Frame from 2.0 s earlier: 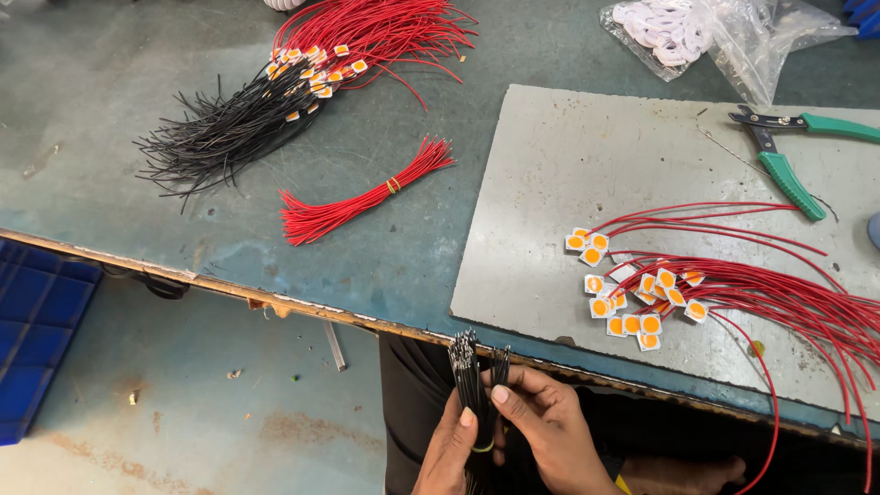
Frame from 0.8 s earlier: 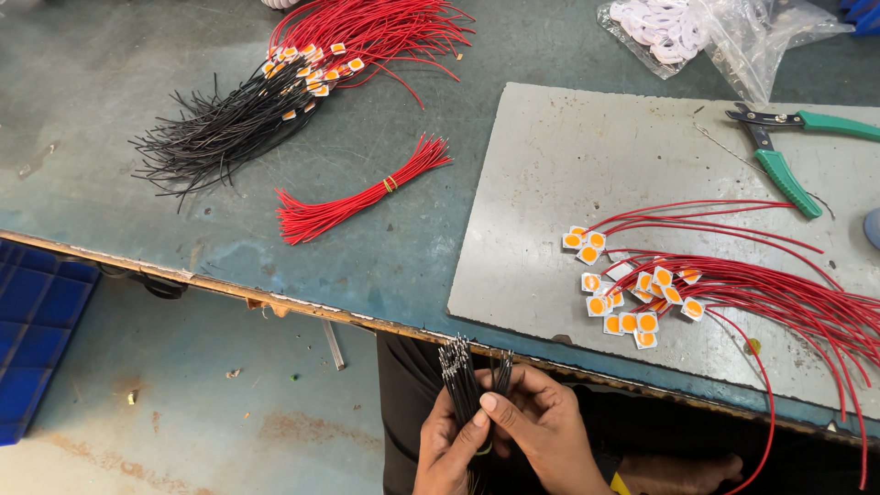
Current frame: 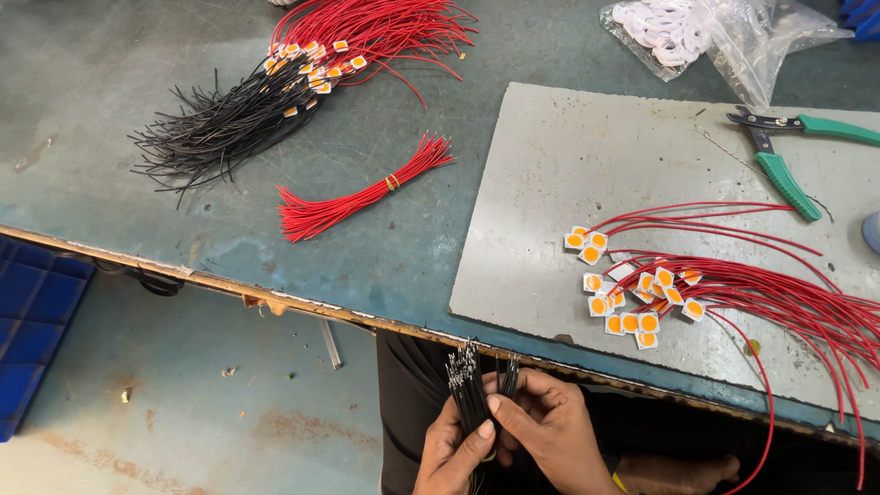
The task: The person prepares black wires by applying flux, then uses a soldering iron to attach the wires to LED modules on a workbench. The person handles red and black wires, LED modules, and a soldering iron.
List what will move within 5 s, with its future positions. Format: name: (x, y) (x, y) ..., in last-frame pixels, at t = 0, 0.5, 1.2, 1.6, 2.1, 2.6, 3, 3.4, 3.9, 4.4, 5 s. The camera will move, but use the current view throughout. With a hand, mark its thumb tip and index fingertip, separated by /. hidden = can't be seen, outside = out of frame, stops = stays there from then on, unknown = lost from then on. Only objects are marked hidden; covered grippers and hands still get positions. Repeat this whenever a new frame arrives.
left hand: (491, 421)/(496, 382) (487, 429)/(489, 379) (488, 434)/(495, 383) (496, 430)/(483, 381) (485, 418)/(483, 398) (486, 415)/(483, 404) (486, 416)/(481, 402) (485, 425)/(484, 402) (486, 426)/(488, 394) (487, 427)/(485, 399) (489, 425)/(489, 391)
right hand: (496, 402)/(488, 393) (491, 412)/(487, 399) (492, 408)/(491, 402) (492, 406)/(485, 392) (491, 401)/(489, 401) (492, 398)/(488, 393) (494, 400)/(492, 395) (488, 414)/(500, 405) (488, 410)/(488, 398) (483, 414)/(489, 407) (478, 418)/(482, 405)

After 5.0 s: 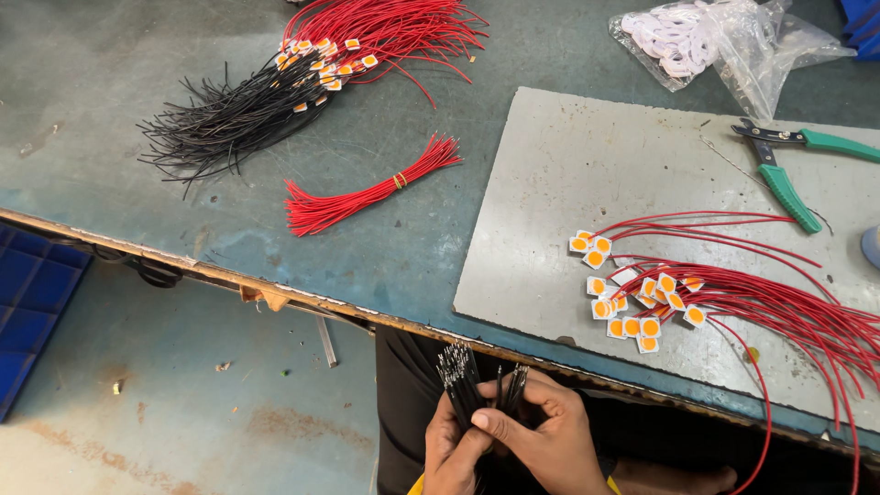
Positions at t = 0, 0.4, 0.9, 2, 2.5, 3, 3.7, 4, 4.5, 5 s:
thick banded bundle of black wires: (465, 401) (467, 400) (471, 399) (446, 399) (424, 427) (296, 375) hidden hidden hidden hidden
small bunch of black wires: (513, 395) (515, 392) (518, 390) (502, 400) (609, 469) (614, 432) (621, 382) (731, 436) (754, 462) (723, 464)
left hand: (488, 423)/(488, 391) (490, 418)/(488, 387) (497, 418)/(494, 387) (477, 400)/(466, 386) (439, 456)/(427, 421) (358, 330)/(348, 315) (578, 428)/(589, 381) (710, 463)/(716, 438) (732, 486)/(743, 471) (723, 477)/(729, 473)
right hand: (479, 415)/(483, 402) (480, 407)/(488, 399) (492, 402)/(494, 398) (498, 413)/(476, 402) (736, 431)/(709, 433) unknown

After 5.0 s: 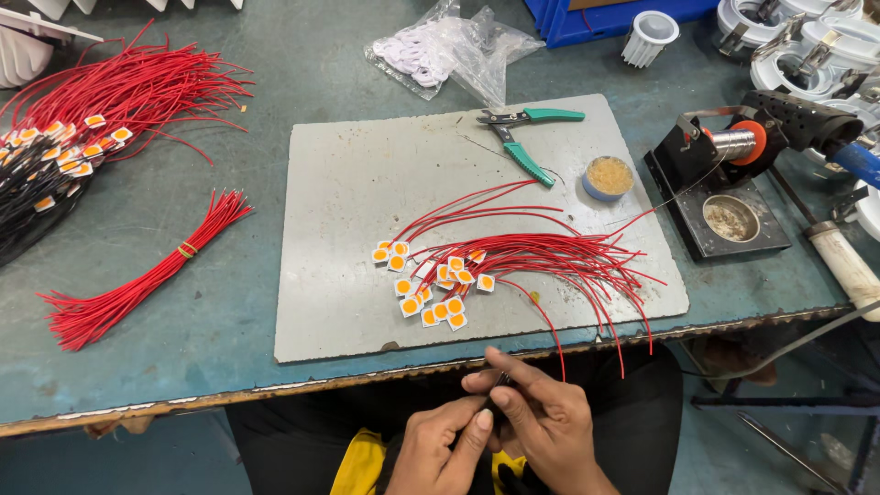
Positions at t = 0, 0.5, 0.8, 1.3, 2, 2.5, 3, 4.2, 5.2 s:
small bunch of black wires: (492, 401) (485, 400) (488, 393) (484, 388) (488, 387) (490, 386) (491, 391) (481, 394) (475, 396)
right hand: (501, 392)/(496, 352) (499, 389)/(489, 357) (489, 398)/(477, 376) (500, 391)/(477, 383) (499, 390)/(476, 383) (501, 387)/(480, 381) (495, 391)/(471, 382) (482, 390)/(464, 380) (483, 393)/(458, 384)

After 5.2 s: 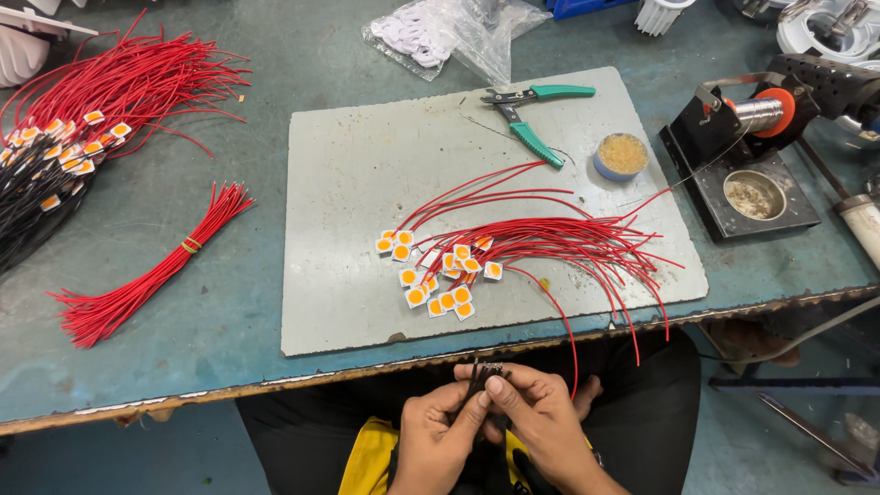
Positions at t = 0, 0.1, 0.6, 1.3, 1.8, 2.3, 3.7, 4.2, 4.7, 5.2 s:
small bunch of black wires: (481, 384) (480, 383) (484, 377) (491, 375) (500, 373) (478, 361) (501, 404) (517, 403) (520, 404) (521, 412)
small blue tub of flux: (620, 157) (620, 157) (620, 157) (620, 157) (620, 157) (620, 157) (553, 344) (546, 366) (542, 372) (559, 362)
left hand: (489, 395)/(500, 401) (487, 395)/(500, 402) (486, 390)/(501, 399) (489, 390)/(497, 399) (496, 390)/(495, 368) (476, 369)/(484, 367) (492, 402)/(487, 438) (503, 392)/(491, 439) (505, 393)/(496, 440) (507, 401)/(494, 448)
right hand: (490, 381)/(464, 372) (493, 381)/(465, 374) (498, 378)/(481, 373) (493, 376)/(465, 370) (501, 376)/(482, 376) (512, 330)/(500, 318) (542, 380)/(611, 306) (538, 397)/(615, 350) (539, 401)/(612, 363) (545, 390)/(627, 349)

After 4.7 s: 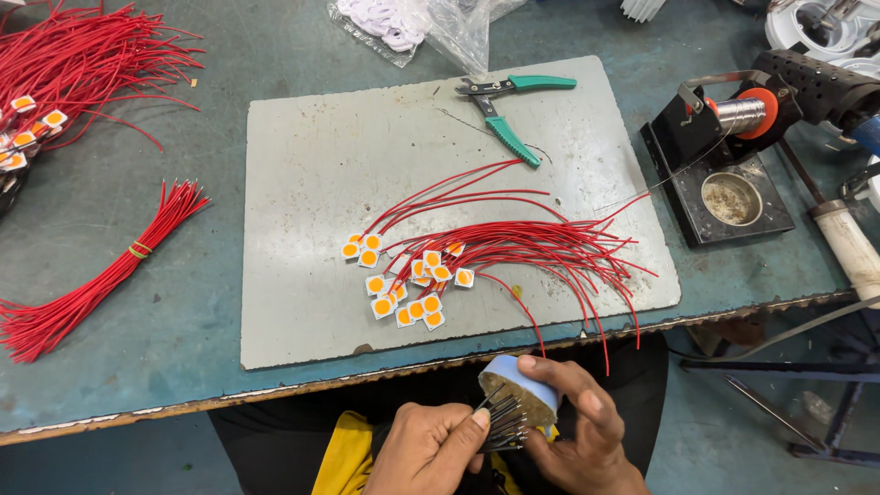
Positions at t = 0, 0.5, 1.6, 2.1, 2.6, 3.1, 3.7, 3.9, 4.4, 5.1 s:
small bunch of black wires: (496, 424) (497, 430) (446, 427) (492, 431) (486, 433) stops
small blue tub of flux: (520, 391) (538, 379) (546, 406) (553, 389) (524, 400) (520, 406) (531, 400) (532, 398) (527, 402) (526, 401)
left hand: (481, 414)/(471, 459) (483, 419)/(470, 466) (456, 408)/(424, 458) (482, 423)/(454, 456) (474, 423)/(448, 451) (474, 427)/(452, 453) (474, 430)/(454, 454) stops
right hand: (516, 417)/(589, 394) (523, 405)/(605, 376) (544, 419)/(629, 402) (545, 421)/(644, 358) (514, 430)/(615, 393) (510, 436)/(611, 407) (521, 421)/(619, 395) (521, 422)/(621, 393) (519, 428)/(617, 393) (519, 429)/(618, 393)

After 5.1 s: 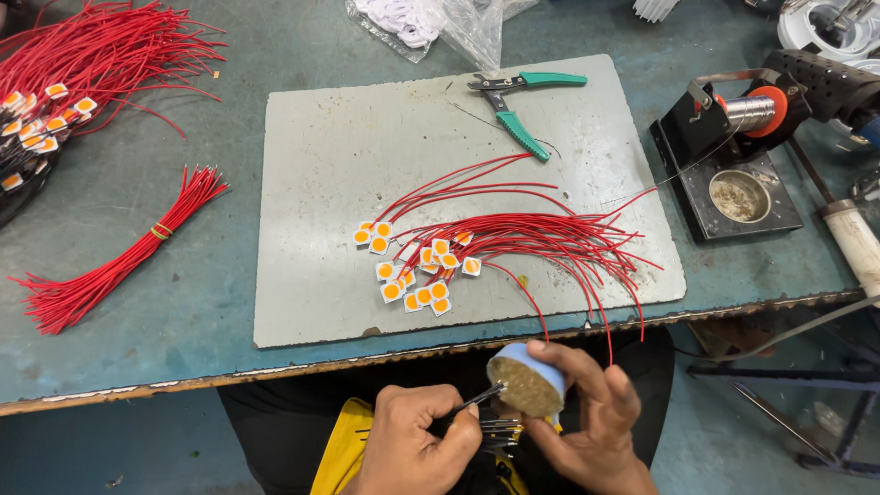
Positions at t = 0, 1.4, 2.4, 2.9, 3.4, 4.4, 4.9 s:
small blue tub of flux: (527, 381) (525, 379) (518, 382) (513, 386) (522, 378) (509, 385) (535, 378)
right hand: (520, 412)/(615, 370) (521, 408)/(614, 366) (515, 412)/(597, 372) (513, 412)/(588, 380) (518, 404)/(590, 381) (510, 407)/(578, 389) (532, 402)/(616, 359)

